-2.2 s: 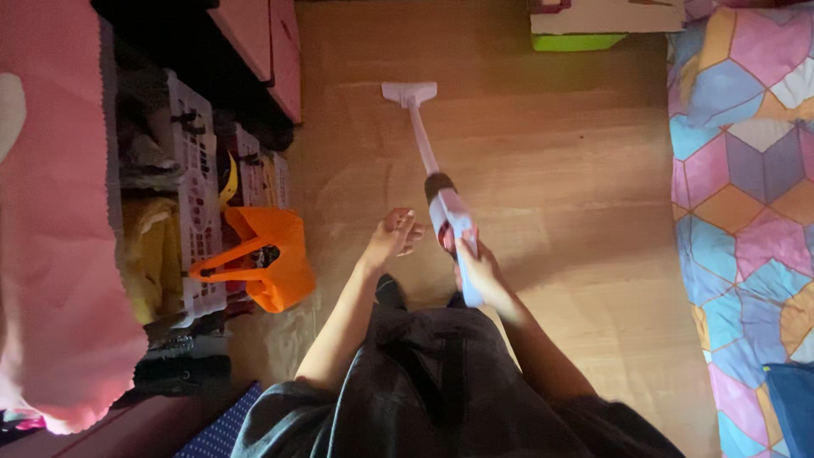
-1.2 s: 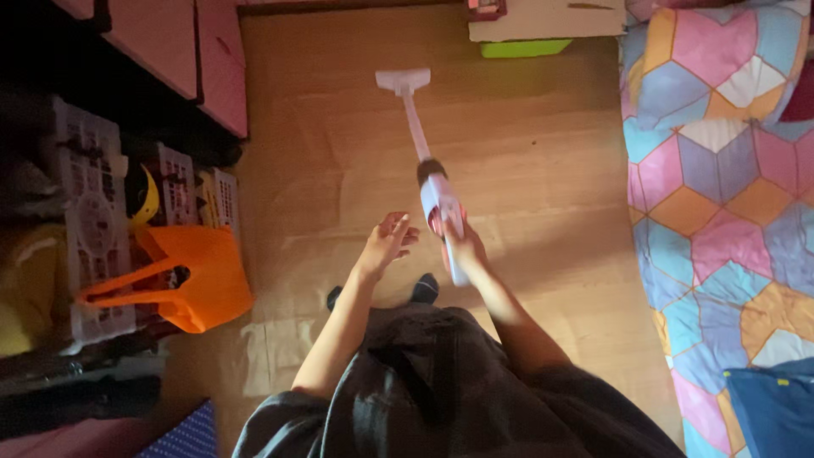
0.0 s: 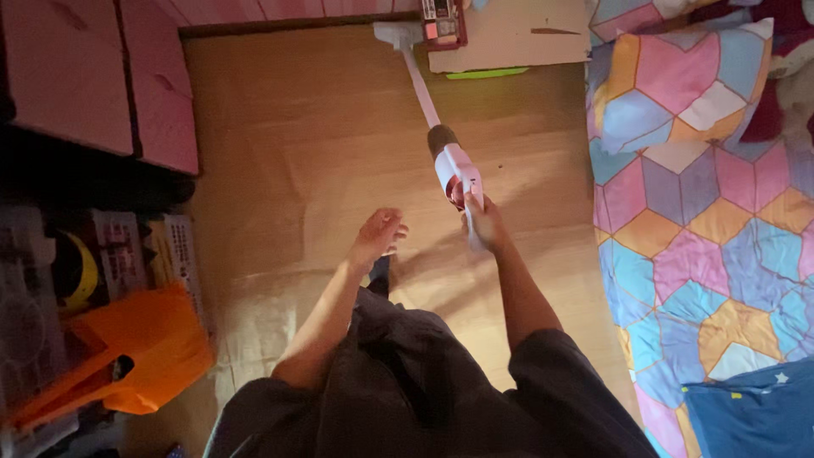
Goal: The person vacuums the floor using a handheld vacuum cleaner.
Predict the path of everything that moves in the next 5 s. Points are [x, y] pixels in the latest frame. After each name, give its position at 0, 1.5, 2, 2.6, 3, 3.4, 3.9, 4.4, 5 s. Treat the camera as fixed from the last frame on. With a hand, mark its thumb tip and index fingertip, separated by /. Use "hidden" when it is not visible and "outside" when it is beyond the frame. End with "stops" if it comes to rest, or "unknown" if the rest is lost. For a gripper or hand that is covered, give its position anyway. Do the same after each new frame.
white stick vacuum cleaner: [443, 141] [486, 190] [500, 220] [539, 235] [589, 214] [627, 190] [689, 181] [712, 165] [729, 142]
left hand: [399, 215]/[400, 216] [468, 264]/[467, 261] [473, 255]/[473, 254] [500, 252]/[497, 252] [545, 248]/[541, 246] [580, 255]/[572, 251] [637, 221]/[630, 224] [675, 179]/[662, 186] [686, 159]/[670, 167]
right hand: [468, 194]/[463, 203] [509, 230]/[504, 240] [525, 271]/[518, 283] [568, 289]/[559, 302] [621, 269]/[611, 279] [651, 232]/[641, 246] [716, 231]/[703, 246] [756, 218]/[735, 231] [765, 197]/[746, 217]

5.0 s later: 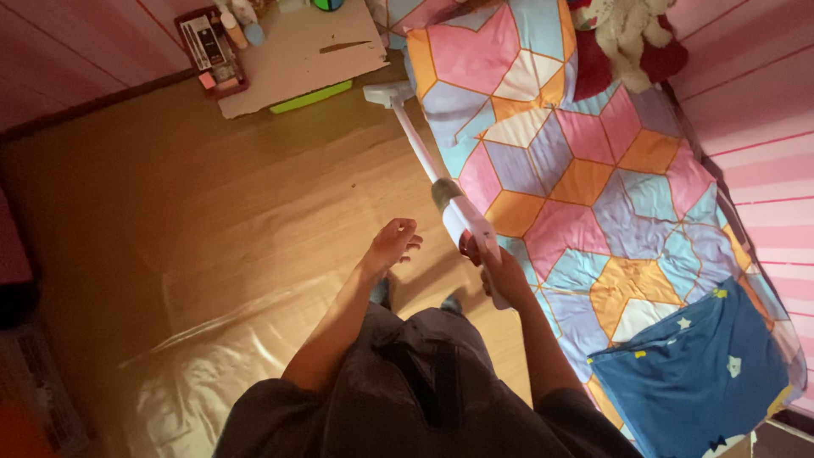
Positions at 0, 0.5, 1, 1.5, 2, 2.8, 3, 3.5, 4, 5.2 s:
white stick vacuum cleaner: [446, 196] [444, 119] [448, 172] [407, 190] [408, 237] [418, 279] [416, 249] [375, 283] [337, 264] [260, 342]
left hand: [412, 222]/[414, 225] [404, 220]/[405, 220] [408, 237]/[408, 234] [401, 272]/[403, 266] [390, 283]/[394, 276] [390, 316]/[397, 308] [382, 318]/[390, 310] [356, 343]/[364, 332] [337, 368]/[345, 356] [266, 404]/[277, 389]
right hand: [484, 246]/[481, 263] [467, 165]/[466, 175] [482, 225]/[479, 236] [428, 225]/[431, 239] [437, 274]/[440, 292] [455, 331]/[455, 341] [447, 294]/[454, 312] [410, 328]/[415, 340] [362, 298]/[375, 312] [294, 367]/[309, 376]

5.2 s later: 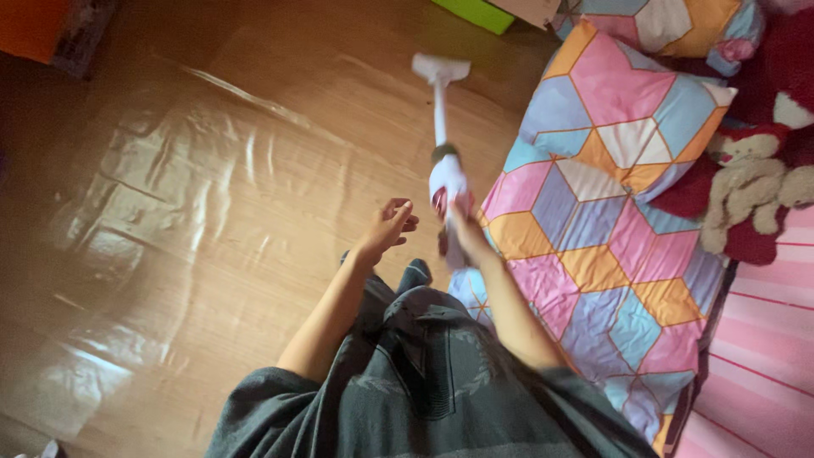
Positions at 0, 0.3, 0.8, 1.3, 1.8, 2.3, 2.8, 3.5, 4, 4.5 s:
white stick vacuum cleaner: [445, 159] [427, 168] [405, 116] [381, 126] [356, 136] [359, 91] [361, 124] [367, 88] [334, 30] [307, 75]
left hand: [409, 206]/[412, 206] [403, 195]/[408, 196] [367, 195]/[373, 195] [349, 179]/[356, 180] [333, 174]/[341, 176] [328, 176]/[336, 177] [347, 146]/[354, 148] [358, 136]/[363, 136] [345, 116]/[351, 119] [280, 87]/[290, 92]
right hand: [454, 203]/[445, 221] [428, 219]/[421, 234] [413, 145]/[402, 170] [392, 172]/[386, 193] [370, 182]/[365, 205] [370, 130]/[368, 151] [395, 170]/[397, 194] [408, 131]/[414, 153] [369, 71]/[377, 97] [352, 127]/[358, 149]

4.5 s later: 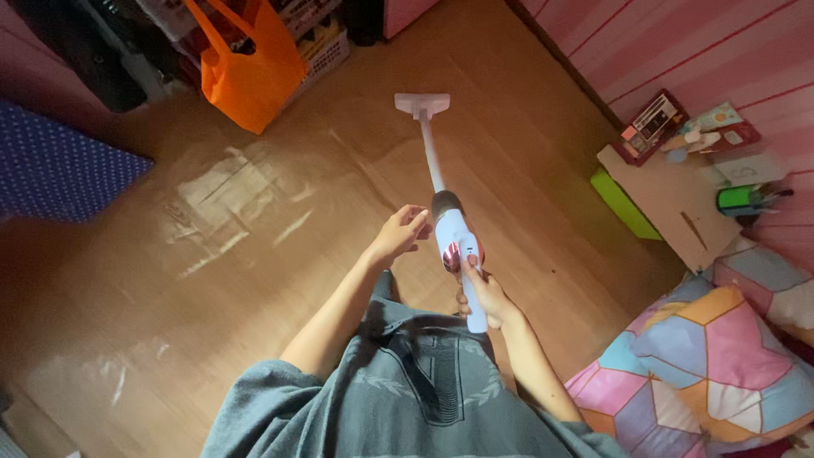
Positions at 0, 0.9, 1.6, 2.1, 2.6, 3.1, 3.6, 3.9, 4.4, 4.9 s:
white stick vacuum cleaner: [446, 206] [414, 176] [396, 186] [398, 219] [359, 139] [318, 204] [360, 143] [349, 169] [346, 198] [360, 180]
left hand: [426, 212]/[427, 213] [416, 202]/[421, 203] [392, 223]/[395, 224] [387, 237]/[390, 238] [299, 218]/[308, 219] [297, 205]/[307, 208] [286, 208]/[298, 211] [294, 210]/[305, 213] [308, 212]/[318, 213] [302, 226]/[311, 228]
right hand: [465, 261]/[460, 279] [436, 221]/[430, 241] [416, 225]/[413, 248] [425, 268]/[423, 286] [367, 172]/[365, 191] [313, 258]/[308, 267] [352, 178]/[347, 189] [338, 204]/[328, 218] [335, 244]/[328, 254] [356, 213]/[348, 224]

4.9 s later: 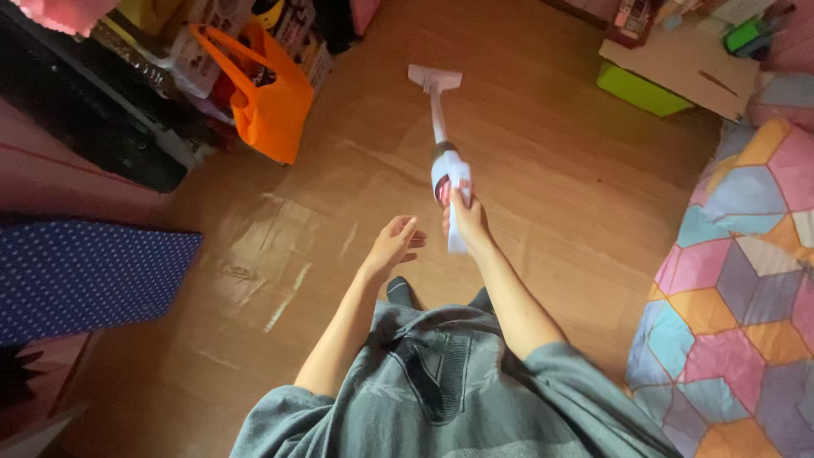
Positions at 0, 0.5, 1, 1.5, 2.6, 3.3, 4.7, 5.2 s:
white stick vacuum cleaner: [445, 155] [452, 204] [452, 178] [467, 162] [485, 128] [486, 125] [487, 328] [488, 335]
left hand: [413, 220]/[417, 220] [418, 215]/[421, 215] [416, 224]/[418, 222] [462, 167]/[461, 150] [491, 155]/[463, 101] [487, 155]/[470, 98] [502, 374]/[480, 319] [498, 393]/[485, 341]
right hand: [454, 187]/[449, 202] [457, 254]/[452, 259] [453, 200]/[446, 211] [481, 141]/[462, 151] [503, 81]/[486, 95] [505, 81]/[486, 90] [522, 373]/[502, 362] [505, 393]/[500, 387]

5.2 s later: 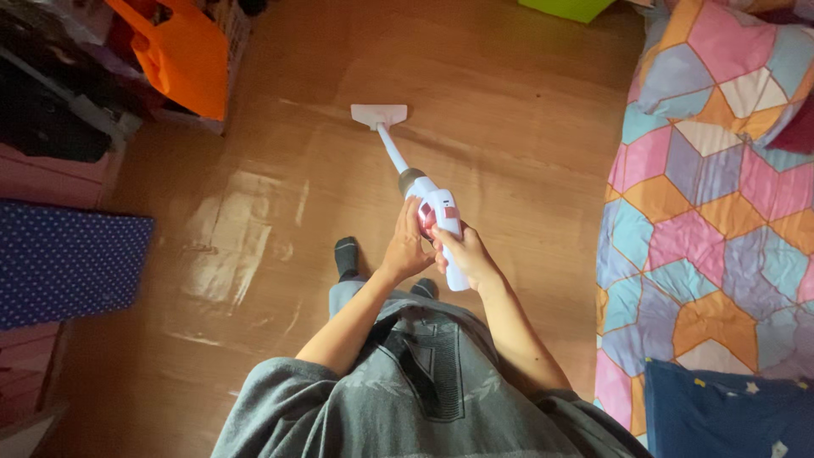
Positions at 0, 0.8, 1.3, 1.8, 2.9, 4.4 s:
white stick vacuum cleaner: [415, 186] [354, 113] [349, 51] [350, 91] [411, 116] [475, 103]
left hand: [440, 250]/[416, 198] [382, 190]/[358, 126] [343, 152]/[321, 100] [344, 152]/[327, 112] [392, 169]/[381, 139] [422, 176]/[415, 152]
right hand: [434, 229]/[432, 229] [356, 151]/[360, 150] [348, 91]/[355, 98] [339, 141]/[345, 150] [404, 175]/[406, 182] [467, 143]/[470, 154]

